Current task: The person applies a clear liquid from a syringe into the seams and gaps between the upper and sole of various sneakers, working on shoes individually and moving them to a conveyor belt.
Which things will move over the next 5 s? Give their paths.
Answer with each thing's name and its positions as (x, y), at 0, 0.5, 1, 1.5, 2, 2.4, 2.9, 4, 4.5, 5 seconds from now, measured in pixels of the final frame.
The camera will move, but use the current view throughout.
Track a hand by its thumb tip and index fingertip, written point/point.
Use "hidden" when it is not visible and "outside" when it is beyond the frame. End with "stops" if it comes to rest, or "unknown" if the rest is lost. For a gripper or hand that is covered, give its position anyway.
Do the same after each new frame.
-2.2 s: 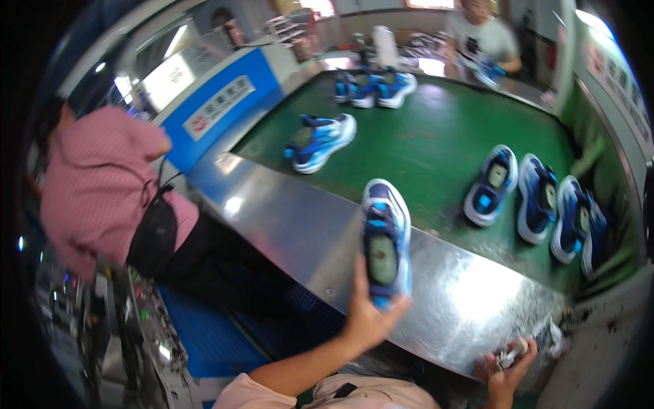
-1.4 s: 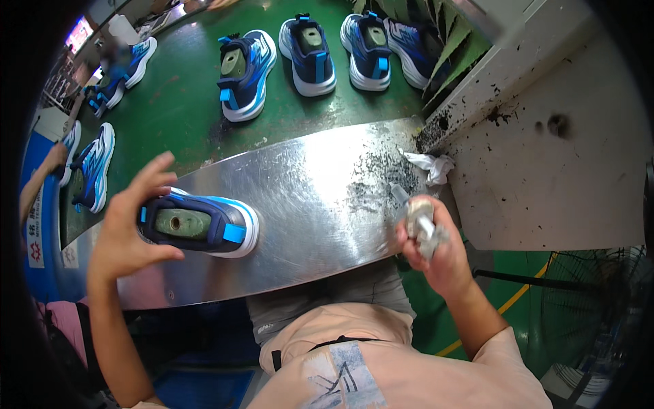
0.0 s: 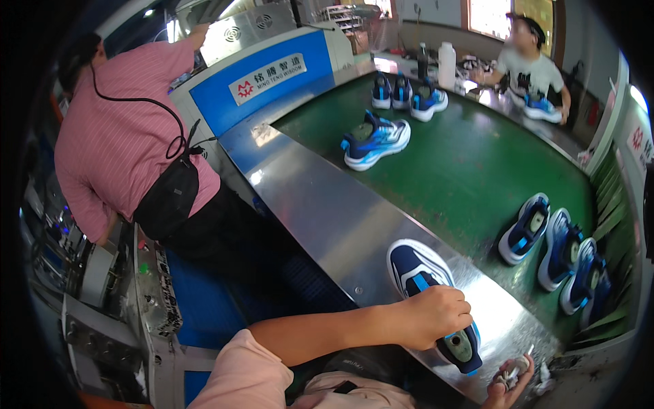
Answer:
clear syringe wrapped with tape: (513, 372) (509, 315) (524, 342) (509, 390) (455, 273) (435, 262) (440, 273) (481, 373) (495, 392) (497, 393)
navy and blue sneaker with white sole: (434, 302) (437, 301) (458, 306) (438, 332) (422, 328) (424, 325) (422, 323) (429, 329) (444, 334) (457, 338)
left hand: (441, 337)/(463, 321) (448, 329)/(468, 312) (445, 329)/(476, 304) (430, 367)/(444, 362) (423, 381)/(434, 374) (421, 386)/(431, 376) (421, 381)/(431, 372) (419, 367)/(430, 363) (427, 359)/(440, 351) (435, 353)/(457, 328)
right hand: (500, 377)/(526, 354) (497, 333)/(520, 298) (486, 364)/(528, 331) outside/(513, 379) (532, 245)/(447, 254) (492, 219)/(424, 249) (491, 235)/(440, 263) (531, 390)/(469, 369) outside/(488, 386) outside/(483, 384)

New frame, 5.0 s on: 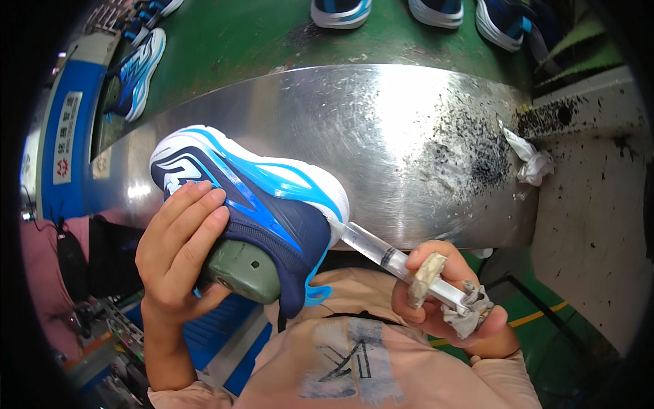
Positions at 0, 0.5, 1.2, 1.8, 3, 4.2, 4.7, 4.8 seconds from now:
clear syringe wrapped with tape: (417, 274) (443, 244) (434, 278) (444, 274) (179, 196) (445, 292) (444, 287) (438, 291)
navy and blue sneaker with white sole: (253, 213) (312, 186) (332, 211) (283, 206) (196, 241) (249, 249) (250, 228) (251, 221)
left hand: (233, 262)/(222, 208) (267, 220)/(283, 128) (321, 165)/(276, 120) (301, 133)/(273, 128) (217, 285)/(212, 277) (216, 293)/(197, 284) (219, 272)/(174, 241) (215, 265)/(172, 227)
right hand: (522, 318)/(389, 249) (522, 286)/(403, 222) (482, 364)/(406, 239) (487, 282)/(420, 233) (114, 88)/(196, 184) (597, 341)/(430, 272) (567, 360)/(423, 261) (532, 386)/(416, 260)

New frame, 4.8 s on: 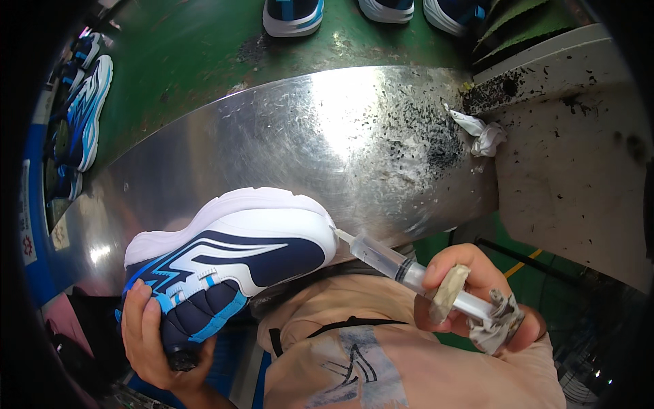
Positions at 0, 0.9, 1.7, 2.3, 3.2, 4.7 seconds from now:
clear syringe wrapped with tape: (434, 286) (482, 194) (240, 141) (216, 158) (446, 181) (419, 188)
navy and blue sneaker with white sole: (225, 266) (222, 228) (308, 250) (308, 255) (165, 170) outside
left hand: (204, 320)/(150, 296) (179, 266)/(150, 200) (352, 331)/(354, 317) (346, 336)/(344, 324) (118, 157)/(127, 153) (217, 26)/outside
right hand: (547, 337)/(401, 261) (512, 279)/(453, 174) (238, 199)/(225, 124) (229, 211)/(201, 145) (417, 195)/(446, 166) (395, 208)/(417, 183)

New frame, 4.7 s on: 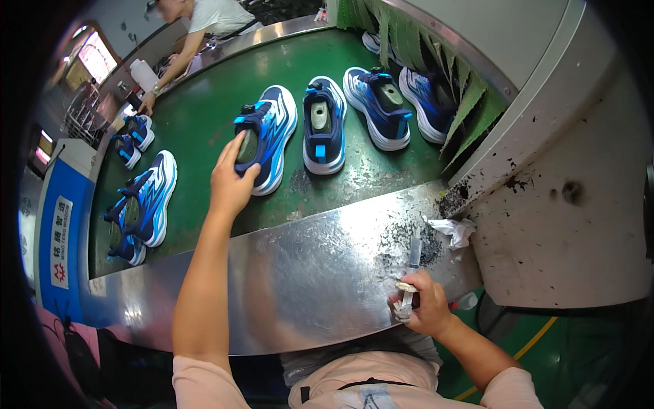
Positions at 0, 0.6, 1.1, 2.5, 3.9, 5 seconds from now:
clear syringe wrapped with tape: (408, 281) (411, 284) (405, 281) (411, 300) (336, 247) (322, 248)
navy and blue sneaker with white sole: (266, 138) (280, 148) stops
navy and blue sneaker with white sole: (151, 198) (161, 197) (182, 245) (270, 309) (279, 302) (279, 305)
left hand: (256, 166)/(242, 134) (164, 207)/(146, 211) (181, 275)/(168, 259) (261, 344)/(264, 317) (263, 331)/(273, 290) (260, 327)/(273, 288)
right hand: (393, 298)/(403, 279) (395, 301)/(406, 281) (389, 299)/(402, 274) (399, 343)/(412, 281) (324, 282)/(326, 233) (318, 278)/(316, 235)

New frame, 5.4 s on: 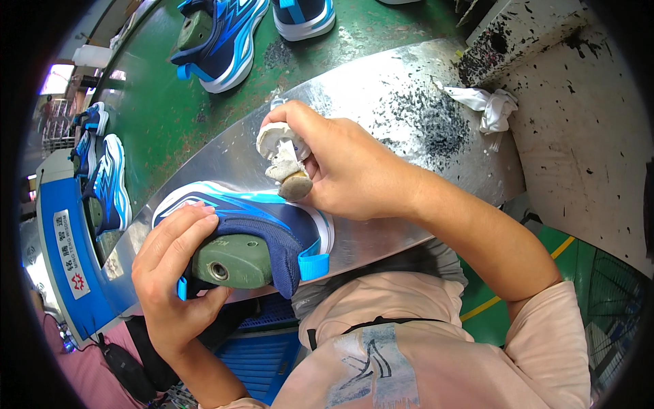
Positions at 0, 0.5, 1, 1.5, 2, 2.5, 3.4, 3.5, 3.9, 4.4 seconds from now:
clear syringe wrapped with tape: (282, 145) (275, 148) (277, 151) (277, 154) (297, 153) (426, 216) (132, 254) (121, 262) (131, 251) (121, 268)
navy and blue sneaker with white sole: (246, 235) (246, 235) (246, 238) (246, 239) (245, 241) (243, 258) (226, 279) (229, 274) (244, 270) (242, 266)
left hand: (218, 277)/(212, 220) (220, 276)/(213, 220) (223, 275)/(213, 224) (223, 277)/(212, 222) (223, 279)/(212, 226) (230, 303)/(211, 255) (273, 339)/(273, 332) (278, 343)/(280, 334) (290, 358)/(286, 344) (286, 357)/(283, 344)
right hand: (287, 189)/(270, 127) (296, 182)/(259, 129) (286, 196)/(260, 129) (288, 195)/(262, 131) (297, 204)/(284, 127) (408, 294)/(415, 196) unknown

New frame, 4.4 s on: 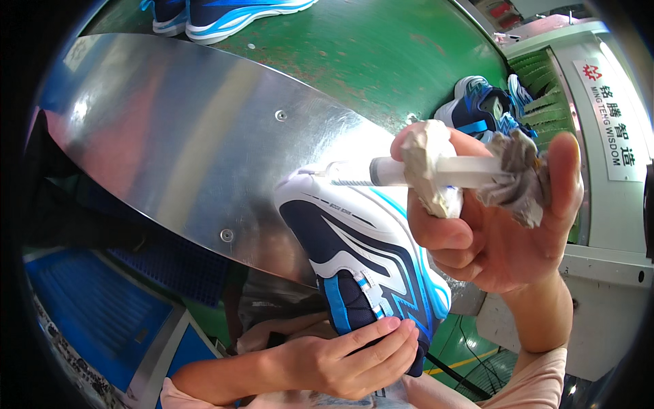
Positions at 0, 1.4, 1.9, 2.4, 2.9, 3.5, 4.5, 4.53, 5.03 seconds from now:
clear syringe wrapped with tape: (421, 172) (481, 327) (479, 326) (476, 325) (482, 315) (481, 331) (480, 291) (483, 296) (497, 340)
navy and blue sneaker with white sole: (363, 261) (413, 282) (420, 285) (432, 280) (449, 278) (459, 292) (372, 291) (368, 289) (374, 298)
left hand: (393, 361)/(404, 347) (393, 323)/(410, 313) (396, 336)/(415, 304) (412, 313)/(438, 272) (426, 305)/(473, 255) (468, 283)/(476, 239) (364, 333)/(391, 342) (365, 334)/(389, 343) (344, 335)/(355, 341)
right hand: (571, 97)/(387, 144) (536, 345)/(473, 320) (528, 343)/(461, 318) (516, 339)/(452, 315) (508, 331)/(458, 299) (501, 365)/(460, 310) (559, 270)/(447, 274) (559, 283)/(447, 280) (554, 358)/(482, 333)

